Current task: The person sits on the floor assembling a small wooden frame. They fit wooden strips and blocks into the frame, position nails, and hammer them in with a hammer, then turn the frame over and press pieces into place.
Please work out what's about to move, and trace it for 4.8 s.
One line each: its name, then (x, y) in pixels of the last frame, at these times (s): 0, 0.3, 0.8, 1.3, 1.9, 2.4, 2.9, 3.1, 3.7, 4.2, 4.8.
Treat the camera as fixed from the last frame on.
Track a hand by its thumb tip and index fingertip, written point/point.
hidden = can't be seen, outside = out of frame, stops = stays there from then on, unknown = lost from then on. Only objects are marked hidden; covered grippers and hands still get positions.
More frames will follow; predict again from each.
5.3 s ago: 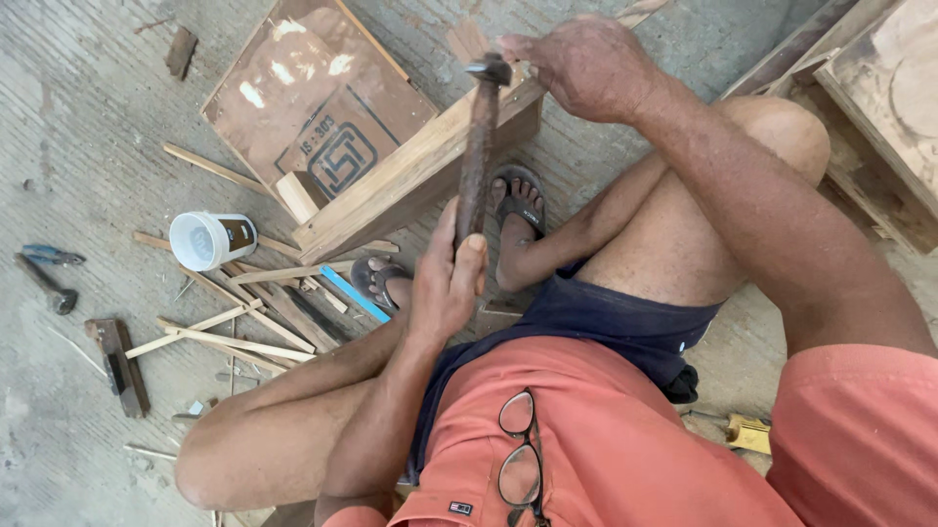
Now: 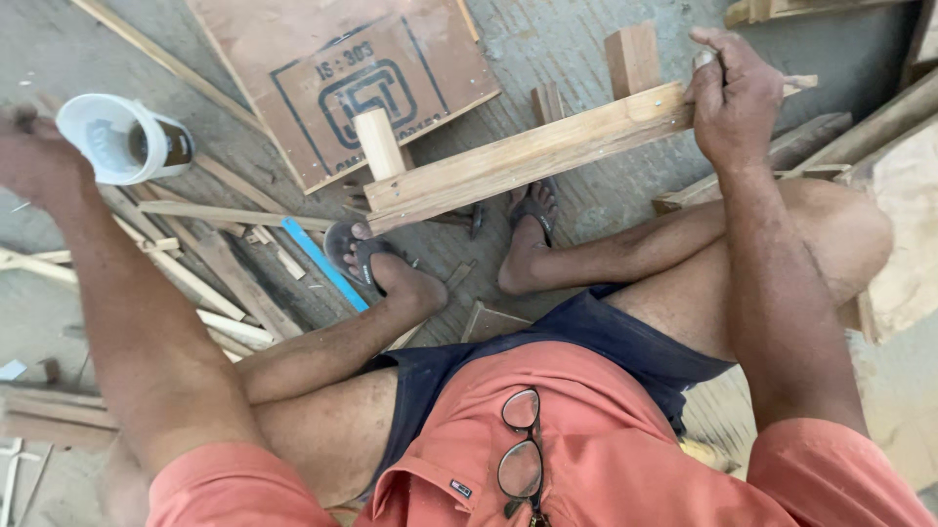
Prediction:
hammer with wooden handle: (444, 218) (444, 218) (444, 218) (444, 218) (444, 218) (444, 218) (444, 218) (467, 227) (454, 221) (448, 228) (520, 255)
wooden frame with plywood panel: (535, 155) (532, 153) (523, 182) (539, 182) (532, 182) (532, 170) (545, 168) (542, 164) (537, 153) (530, 152) (538, 164)
small metal nail: hidden hidden (650, 109) (689, 108) (690, 104) (693, 115) (696, 118) (690, 115) (683, 115) (679, 117) (676, 120)
left hand: (15, 98)/(15, 81) outside (643, 93)/(637, 67) (664, 101)/(657, 73) (670, 104)/(665, 74) (675, 119)/(694, 76) (545, 240)/(549, 223) (467, 241)/(467, 216) (430, 224)/(438, 203) (430, 222)/(429, 213) (504, 275)/(488, 261)
right hand: (709, 69)/(697, 42) (693, 89)/(692, 64) (671, 136)/(684, 110) (688, 109)/(696, 100) (693, 103)/(702, 98) (690, 112)/(697, 102) (690, 117)/(696, 110) (689, 114)/(691, 111) (684, 113)/(686, 112) (679, 112)/(683, 113) (673, 117)/(680, 114)

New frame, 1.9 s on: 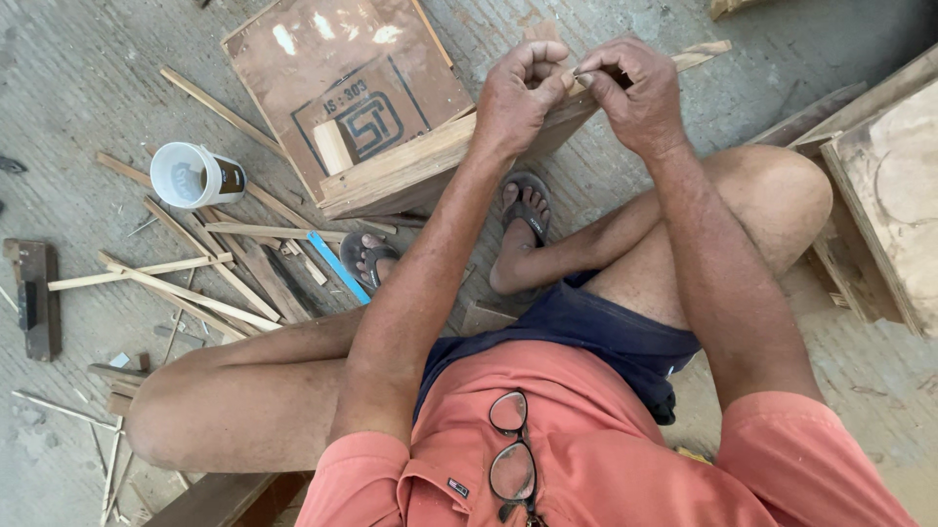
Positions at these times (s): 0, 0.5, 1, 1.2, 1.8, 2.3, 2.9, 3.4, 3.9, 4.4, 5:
hammer with wooden handle: (399, 220) (399, 220) (399, 220) (435, 222) (433, 220) (435, 230) (478, 242) (504, 244) (547, 169) (528, 163) (533, 155)
wooden frame with plywood panel: (447, 161) (449, 152) (462, 149) (461, 147) (458, 138) (454, 139) (456, 146) (467, 150) stops
small metal nail: (576, 73) (579, 82) (583, 85) (578, 84) (572, 85) (571, 87) (565, 90) (565, 97) hidden hidden hidden
left hand: (569, 79)/(562, 54) (575, 92)/(577, 49) (481, 219)/(482, 203) (442, 237)/(441, 214) (416, 226)/(423, 207) (421, 226)/(422, 220) (471, 264)/(460, 254) (495, 313)/(482, 264) (532, 242)/(511, 194) (517, 233)/(502, 194) (511, 243)/(503, 199)
right hand: (580, 72)/(587, 67) (583, 82)/(585, 72) (588, 87)/(588, 79) (586, 85)/(584, 81) (581, 84)/(580, 82) (578, 85)/(578, 84) (570, 89)/(574, 85) (566, 98)/(571, 87) (571, 106)/(567, 76) (566, 104)/(565, 71) (584, 74)/(580, 31)

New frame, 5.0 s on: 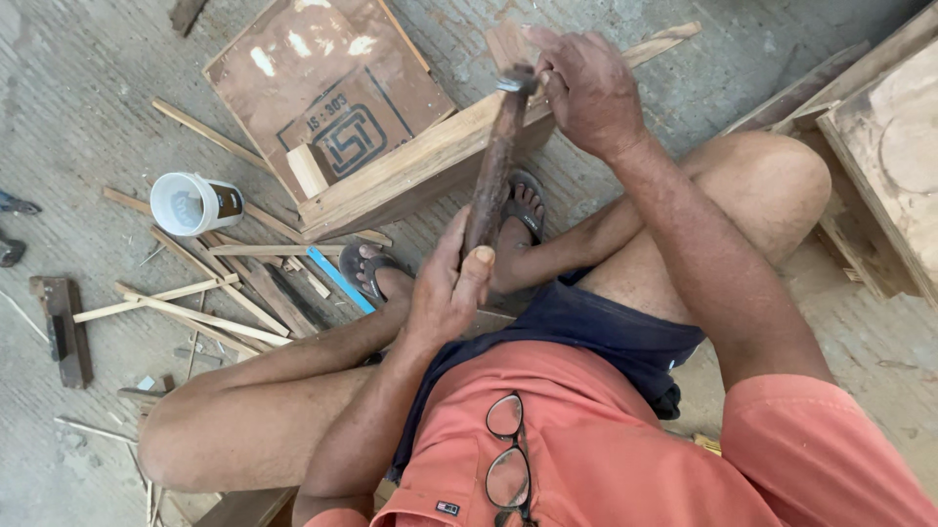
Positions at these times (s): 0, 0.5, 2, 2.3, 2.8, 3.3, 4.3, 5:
hammer with wooden handle: (495, 165) (440, 204) (438, 269) (446, 289) stops
wooden frame with plywood panel: (432, 165) (468, 147) (432, 157) (435, 147) (445, 147) (450, 142) (423, 158) (432, 152)
left hand: (483, 256)/(475, 209) (468, 276)/(465, 240) (446, 288)/(430, 280) (389, 219)/(367, 190) (414, 188)/(383, 143) (451, 156)/(426, 117) (318, 249)/(299, 232) (403, 197)/(368, 147)
right hand: (550, 71)/(536, 29) (547, 74)/(533, 34) (551, 79)/(527, 52) (569, 58)/(552, 33) (592, 95)/(592, 78) (575, 69)/(580, 56) (567, 75)/(573, 50) (537, 134)/(529, 91)

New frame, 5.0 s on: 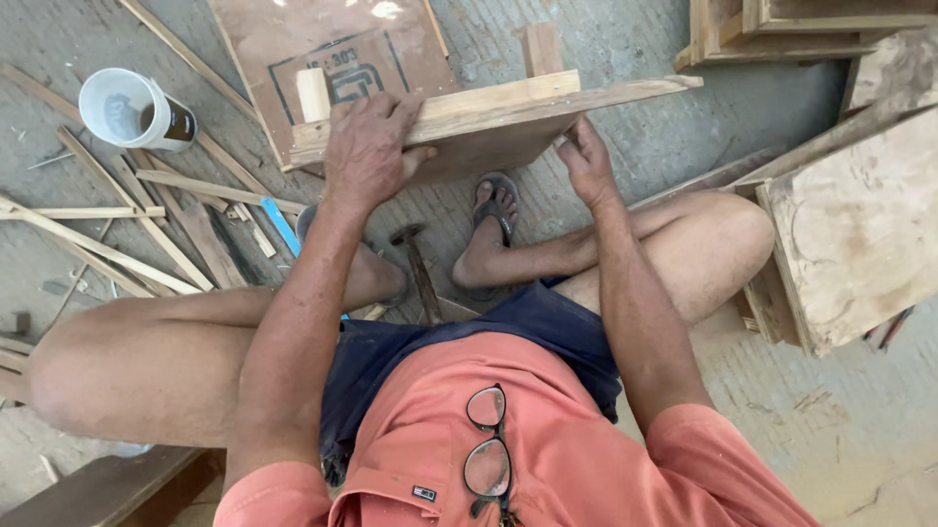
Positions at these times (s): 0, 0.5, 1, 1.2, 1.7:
wooden frame with plywood panel: (466, 127) (413, 152) (534, 94) (577, 94) (589, 98)
left hand: (433, 160)/(417, 100) (360, 197)/(338, 134) (399, 165)/(368, 117) (429, 190)/(416, 149) (462, 196)/(459, 163)
right hand: (559, 141)/(560, 102) (499, 173)/(506, 121) (554, 121)/(564, 17) (547, 135)/(548, 56) (577, 126)/(581, 63)

